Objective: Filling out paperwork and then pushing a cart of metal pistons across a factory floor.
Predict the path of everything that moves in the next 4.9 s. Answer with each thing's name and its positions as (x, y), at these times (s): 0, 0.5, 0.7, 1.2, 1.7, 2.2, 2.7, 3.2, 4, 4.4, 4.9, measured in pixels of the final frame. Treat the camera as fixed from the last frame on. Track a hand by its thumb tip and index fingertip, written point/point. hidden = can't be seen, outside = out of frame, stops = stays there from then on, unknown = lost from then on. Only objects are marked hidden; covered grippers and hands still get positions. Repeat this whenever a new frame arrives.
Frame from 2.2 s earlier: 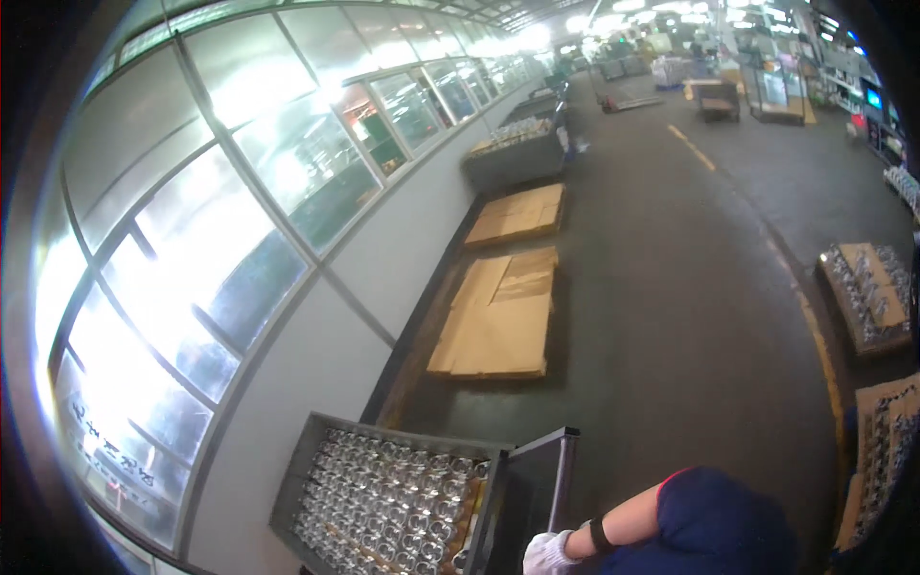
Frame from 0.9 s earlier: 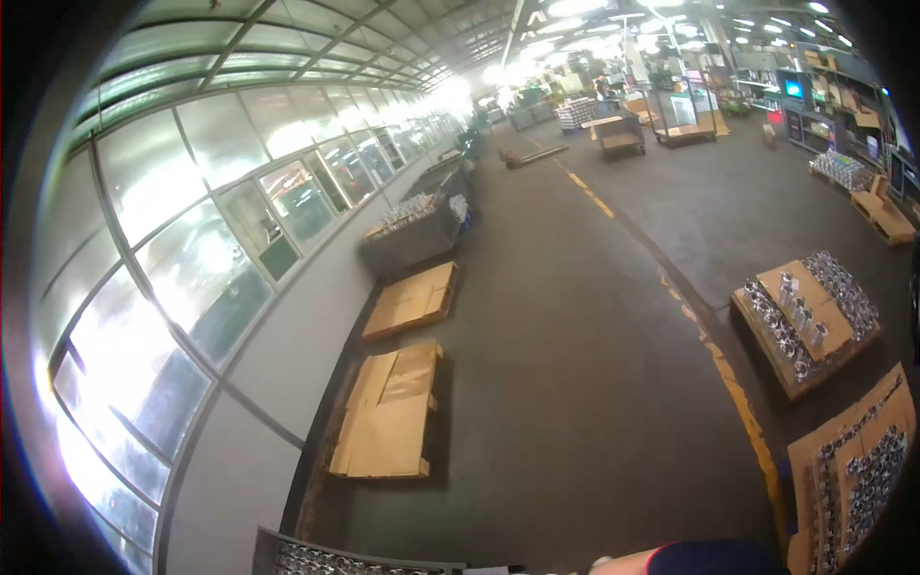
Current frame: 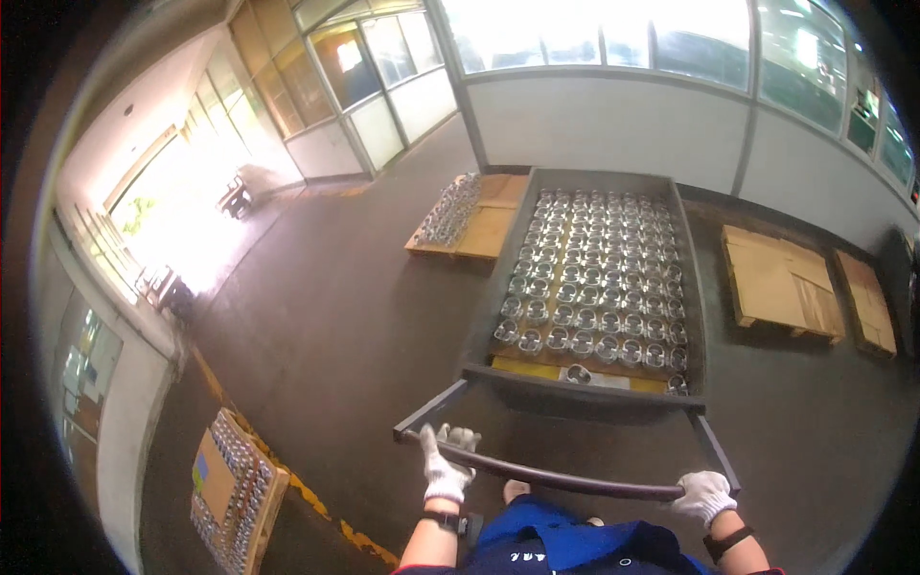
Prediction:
gray metal cart of pistons: (597, 285) (605, 273) (626, 274) (652, 282) (668, 271) (703, 276) (741, 288) (739, 313) (734, 316) (723, 318) (724, 319)
left hand: (431, 433)/(443, 430) (421, 424)/(431, 431) (412, 412)/(416, 426) (394, 419)/(391, 434) (536, 348)/(528, 358) (595, 348)/(587, 356) (654, 365)/(647, 374) (636, 409)/(632, 420) outside outside outside
right hand: (666, 508)/(684, 500) (695, 508)/(694, 506) (682, 504)/(681, 505) (683, 509)/(691, 501) (727, 486)/(720, 482) (765, 474)/(756, 488) (791, 437)/(784, 447) (807, 453)/(805, 459) (833, 459)/(830, 471) (834, 451)/(832, 470) (832, 451)/(831, 471)

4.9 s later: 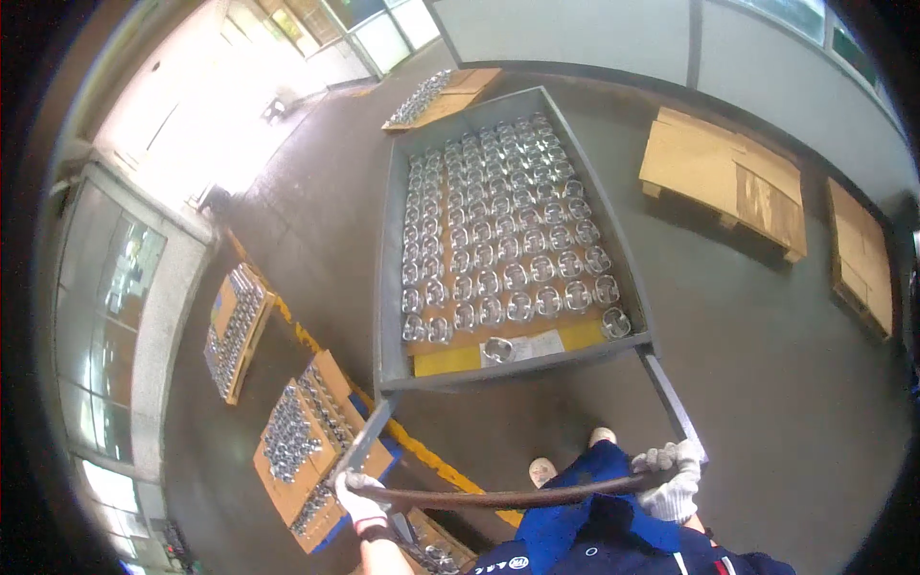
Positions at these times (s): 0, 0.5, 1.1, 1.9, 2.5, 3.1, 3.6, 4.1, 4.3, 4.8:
gray metal cart of pistons: (506, 241) (523, 212) (534, 186) (519, 177) (524, 124) (490, 62) outside (531, 0) outside (538, 4)
left hand: (339, 470)/(349, 472) (364, 491)/(371, 506) (380, 509)/(394, 525) (416, 528)/(432, 526) (512, 549)/(547, 550) (521, 320)/(522, 320) (485, 462)/(504, 447) (478, 410)/(514, 394) (454, 490)/(514, 479) (549, 413)/(688, 431)
right hand: (691, 436)/(680, 464) (738, 396)/(733, 422) (774, 325)/(776, 348) (779, 290)/(785, 310) (804, 201)/(813, 218) (785, 100)/(796, 119) (818, 137)/(817, 144) (760, 65)/(771, 70) (768, 52)/(779, 66) (782, 68)/(784, 70)

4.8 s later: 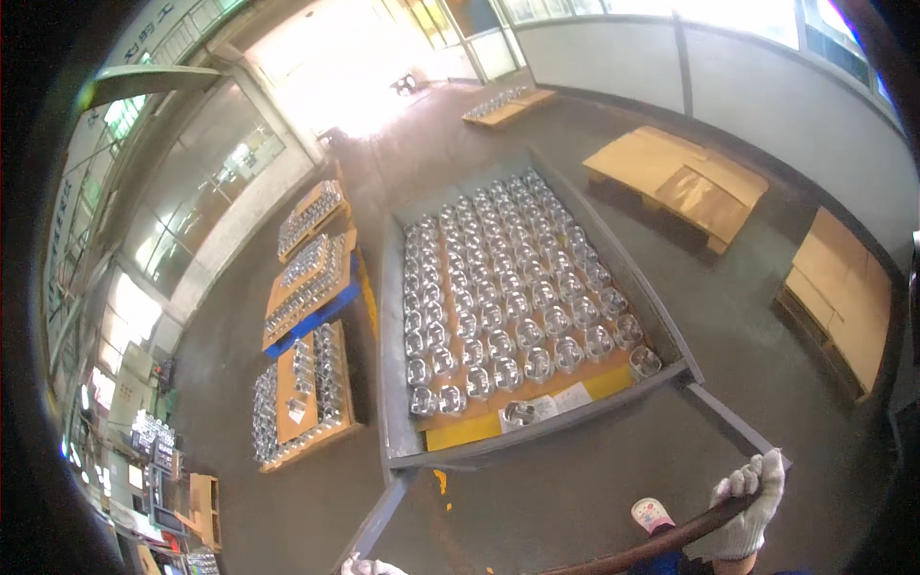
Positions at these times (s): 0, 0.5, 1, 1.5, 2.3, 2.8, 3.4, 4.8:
gray metal cart of pistons: (510, 302) (516, 295) (488, 301) (455, 330) (475, 330) (467, 353) (480, 369) (448, 419)
left hand: (349, 558)/outside (345, 555)/(353, 572) (366, 556)/(374, 567) (382, 542)/(391, 544) (388, 548)/(395, 551) (392, 544)/(400, 548) (396, 531)/(403, 541) (349, 491)/(356, 499)
right hand: (779, 452)/(764, 467) (784, 452)/(768, 467) (783, 426)/(771, 449) (761, 444)/(743, 464) (739, 469)/(721, 484) (731, 467)/(711, 484) (717, 475)/(698, 486) (614, 547)/(599, 554)

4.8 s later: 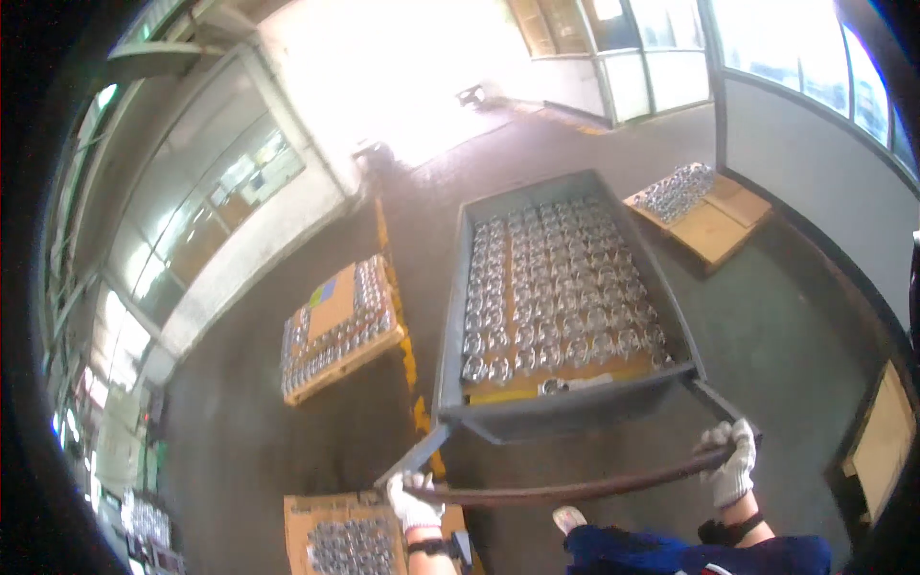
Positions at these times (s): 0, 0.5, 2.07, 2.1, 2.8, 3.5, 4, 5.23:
gray metal cart of pistons: (558, 299) (539, 307) (500, 318) (503, 321) (488, 306) (521, 309) (540, 283) (543, 209)
left hand: (396, 474)/(405, 484) (381, 454)/(386, 463) (383, 425)/(383, 433) (383, 425)/(383, 433) (359, 374)/(359, 380) (428, 330)/(428, 337) (477, 323)/(473, 330) (422, 262)/(422, 267)
right hand: (743, 421)/(733, 437) (676, 480)/(657, 494) (567, 530)/(550, 533) (563, 532)/(546, 535) (514, 546)/(491, 543) (475, 529)/(470, 518) (465, 494)/(458, 487) (527, 403)/(509, 400)

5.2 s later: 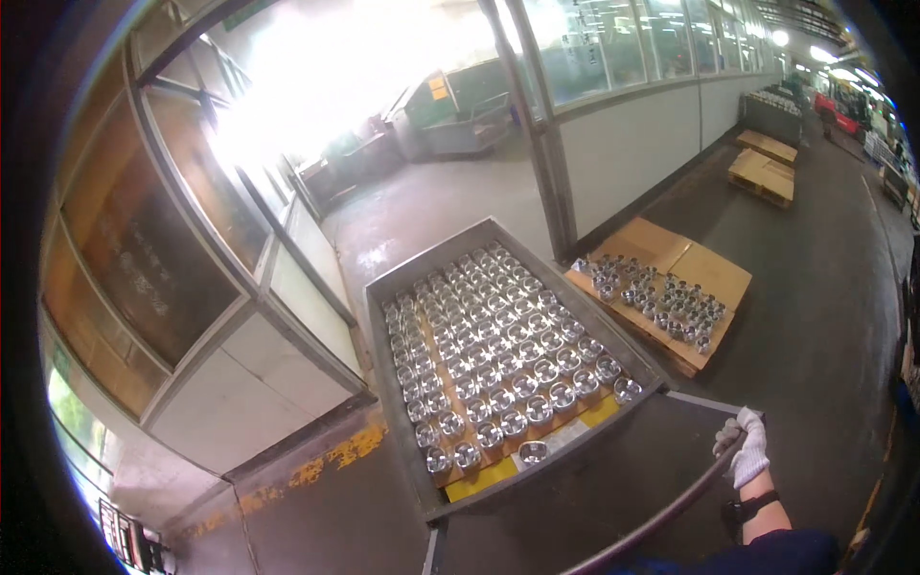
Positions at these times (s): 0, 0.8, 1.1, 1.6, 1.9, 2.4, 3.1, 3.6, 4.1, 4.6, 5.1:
gray metal cart of pistons: (496, 356) (560, 323) (519, 300) (465, 253) (449, 225) (426, 204) (407, 190) (405, 193) (402, 199) (399, 201) (391, 208)
left hand: outside (545, 434)/(558, 435) (502, 412)/(513, 412) (426, 341)/(436, 339) (420, 299)/(429, 297) (380, 284)/(388, 282) (345, 293)/(350, 293) (346, 300)/(352, 298) (352, 306)/(357, 308) (354, 308)/(358, 311) (361, 310)/(363, 313)
right hand: (746, 407)/(742, 428) (725, 414)/(718, 425) (681, 385)/(675, 396) (605, 322)/(603, 332) (563, 292)/(553, 298) (519, 235)/(511, 242) (539, 201)/(532, 210) stops

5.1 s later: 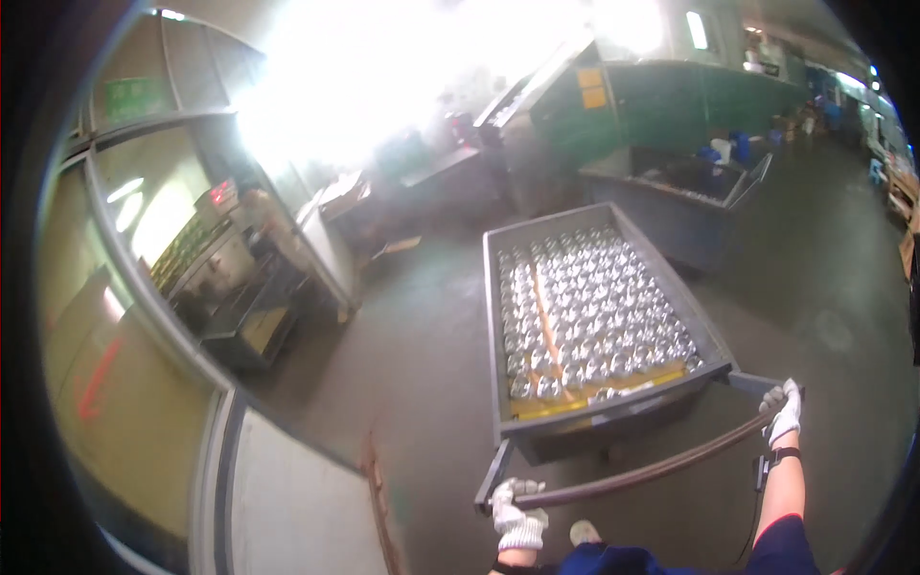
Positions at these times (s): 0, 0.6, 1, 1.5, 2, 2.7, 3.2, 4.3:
gray metal cart of pistons: (589, 319) (587, 308) (579, 298) (576, 271) (570, 251) (566, 263) (567, 276) (576, 275)
left hand: (508, 487)/(512, 495) (503, 485)/(510, 484) (485, 477)/(489, 478) (451, 429)/(452, 434) (417, 409)/(417, 423) (429, 385)/(431, 390) (425, 398)/(428, 401) (433, 404)/(432, 409)
right hand: (793, 380)/(782, 394) (797, 378)/(786, 394) (791, 374)/(782, 390) (783, 344)/(772, 357) (761, 335)/(760, 351) (777, 351)/(769, 372) (755, 390)/(736, 407) (749, 387)/(728, 400)

